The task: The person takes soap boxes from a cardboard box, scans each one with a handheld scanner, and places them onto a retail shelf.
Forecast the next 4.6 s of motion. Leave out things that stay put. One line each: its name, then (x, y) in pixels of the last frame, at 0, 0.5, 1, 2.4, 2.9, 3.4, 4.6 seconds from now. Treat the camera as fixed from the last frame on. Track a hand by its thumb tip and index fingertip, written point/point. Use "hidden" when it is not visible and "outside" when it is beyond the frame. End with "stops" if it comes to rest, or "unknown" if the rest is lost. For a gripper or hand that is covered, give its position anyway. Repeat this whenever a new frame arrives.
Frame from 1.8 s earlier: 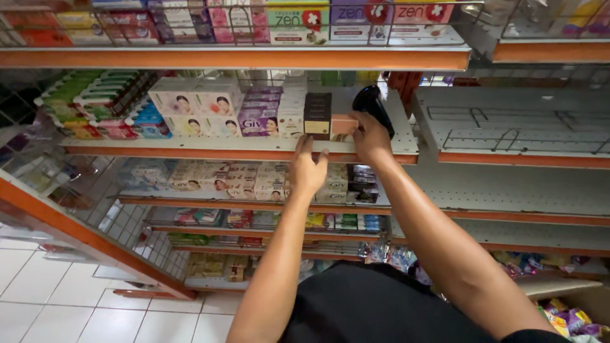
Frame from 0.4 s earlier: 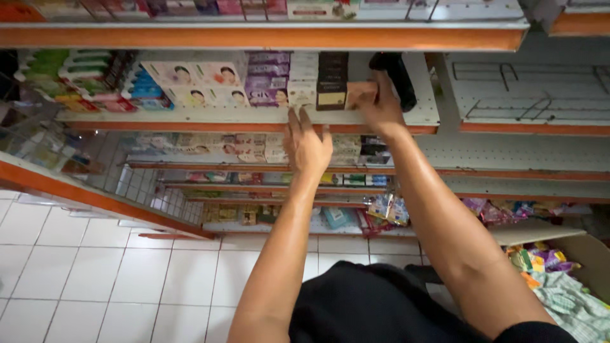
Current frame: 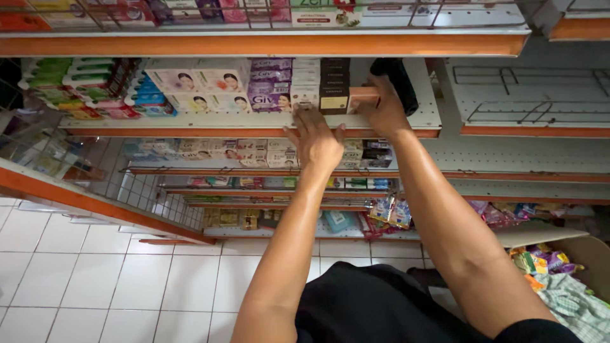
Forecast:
green and white checked cloth: (577, 307) (577, 307) (577, 307) outside outside outside outside
left hand: (342, 129)/(309, 108) (339, 130)/(310, 110) (394, 229)/(388, 218) (508, 310)/(502, 303) (537, 322)/(529, 311) (593, 324)/(593, 324) outside
right hand: (356, 107)/(370, 77) (370, 120)/(388, 90) (471, 261)/(468, 261) outside outside (603, 327)/(589, 325) outside

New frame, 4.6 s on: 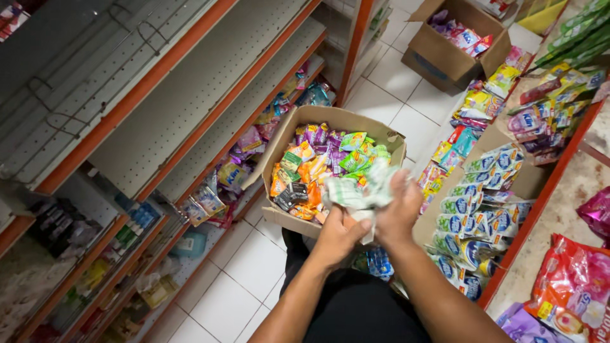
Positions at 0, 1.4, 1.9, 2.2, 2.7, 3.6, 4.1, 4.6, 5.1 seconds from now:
peach and white soap box: hidden (354, 202) (322, 204) (296, 210) (141, 303) outside outside (35, 340) (65, 289)
green and white checked cloth: (362, 193) (368, 187) (370, 179) (342, 177) stops
left hand: (370, 219)/(359, 189) (330, 193)/(341, 184) (303, 195)/(313, 185) (281, 201)/(294, 191) (99, 313)/(137, 279) outside outside/(14, 342) outside/(34, 319) (14, 316)/(66, 266)
right hand: (405, 175)/(382, 180) (391, 173)/(379, 166) (397, 152)/(403, 146) (377, 154)/(378, 145) (173, 229)/(172, 225) (62, 293)/(56, 279) outside/(102, 337) (84, 240)/(77, 225) outside

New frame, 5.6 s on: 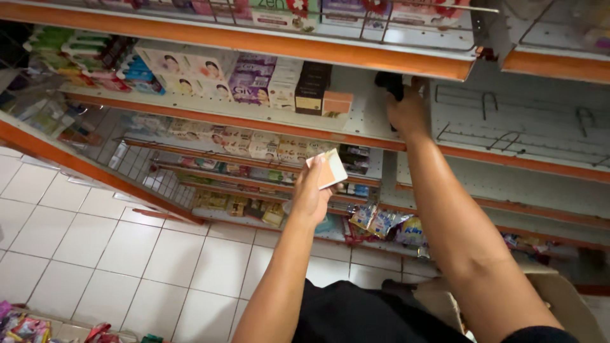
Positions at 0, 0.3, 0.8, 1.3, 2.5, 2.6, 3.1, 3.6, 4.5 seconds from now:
peach and white soap box: (329, 169) (324, 162) (305, 162) (315, 155) (331, 81) (332, 82) (336, 78) (337, 87) hidden
black handheld barcode scanner: (392, 91) (355, 79) stops
left hand: (317, 162)/(326, 158) (315, 160)/(319, 150) (297, 153)/(308, 142) (295, 152)/(302, 142) (313, 97)/(308, 95) (313, 98)/(308, 97) (314, 97)/(307, 94) (319, 103)/(308, 102) (387, 319)/(381, 317)
right hand: (389, 97)/(395, 94) (388, 109)/(413, 90) (318, 169)/(319, 139) (322, 164)/(328, 146) (338, 101)/(349, 71) (336, 102)/(351, 71) (334, 98)/(354, 68) (332, 103)/(356, 73) outside

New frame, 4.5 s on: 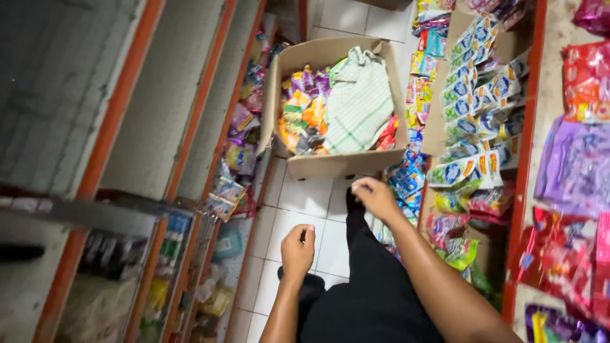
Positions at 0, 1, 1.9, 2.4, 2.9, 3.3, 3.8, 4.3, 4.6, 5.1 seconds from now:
peach and white soap box: hidden hidden hidden hidden (340, 106) (342, 87) (338, 73) (316, 59) (310, 60) (308, 53)
green and white checked cloth: (357, 103) (370, 100) (433, 129) (371, 113) (363, 123) (365, 110) (395, 92) (362, 87) (336, 73) (329, 83)
left hand: (311, 227)/(310, 229) (323, 151)/(323, 154) (351, 146)/(349, 145) (358, 124)/(362, 118) (345, 112)/(351, 101) (349, 86)/(354, 78) (332, 78)/(327, 63) (318, 75)/(305, 65) (317, 72)/(304, 69) (301, 59)/(296, 55)
right hand: (354, 188)/(352, 186) (417, 105)/(414, 98) (486, 155)/(493, 159) (370, 119)/(371, 106) (373, 79)/(363, 81) (388, 67)/(374, 66) (444, 39)/(414, 45) (379, 38)/(371, 33) (330, 40)/(328, 42) (338, 50)/(333, 46)

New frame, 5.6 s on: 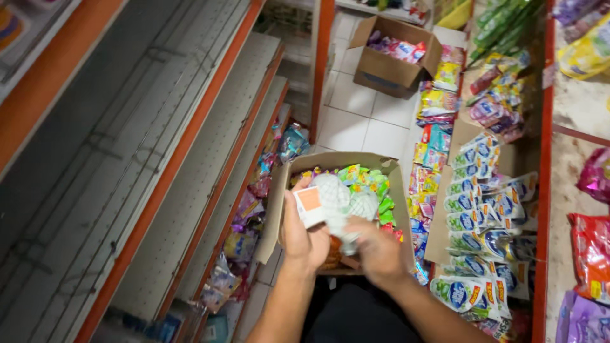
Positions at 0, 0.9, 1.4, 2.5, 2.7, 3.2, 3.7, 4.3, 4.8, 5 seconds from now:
peach and white soap box: (310, 206) (274, 294) outside outside outside outside outside outside outside outside
green and white checked cloth: (343, 205) (333, 216) stops
left hand: (286, 191)/(312, 176) (235, 306)/(259, 278) outside outside outside outside outside outside outside outside
right hand: (364, 223)/(353, 216) (322, 246)/(315, 242) (104, 304)/(99, 287) outside outside outside outside outside outside outside

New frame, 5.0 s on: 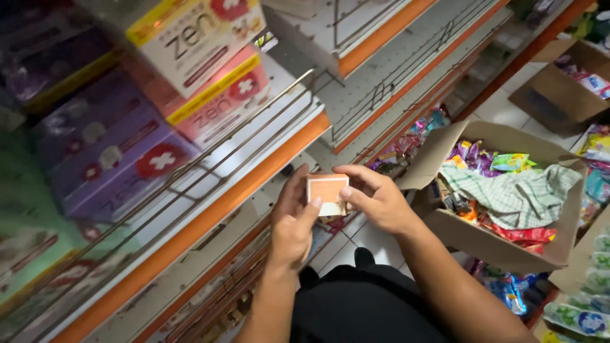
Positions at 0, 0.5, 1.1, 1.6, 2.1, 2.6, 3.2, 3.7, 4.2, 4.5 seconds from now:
peach and white soap box: (328, 194) (284, 205) (261, 205) (248, 198) hidden hidden hidden hidden hidden hidden
green and white checked cloth: (515, 193) (515, 193) (515, 193) (515, 193) (515, 193) (515, 193) (515, 193) (506, 200) (504, 208) (511, 208)
left hand: (319, 202)/(309, 171) (277, 226)/(260, 200) (243, 229)/(257, 225) (239, 216)/(235, 219) (234, 213)/(225, 211) (245, 221)/(239, 220) (408, 225)/(403, 228) (442, 234)/(435, 235) (449, 252)/(454, 245) (445, 242)/(443, 236)
right hand: (345, 193)/(336, 174) (297, 201)/(293, 179) (272, 205)/(261, 185) (258, 205)/(258, 187) (240, 199)/(233, 175) (252, 212)/(251, 189) (455, 225)/(455, 223) (501, 216)/(503, 215) (498, 255)/(499, 253) (492, 259)/(489, 258)

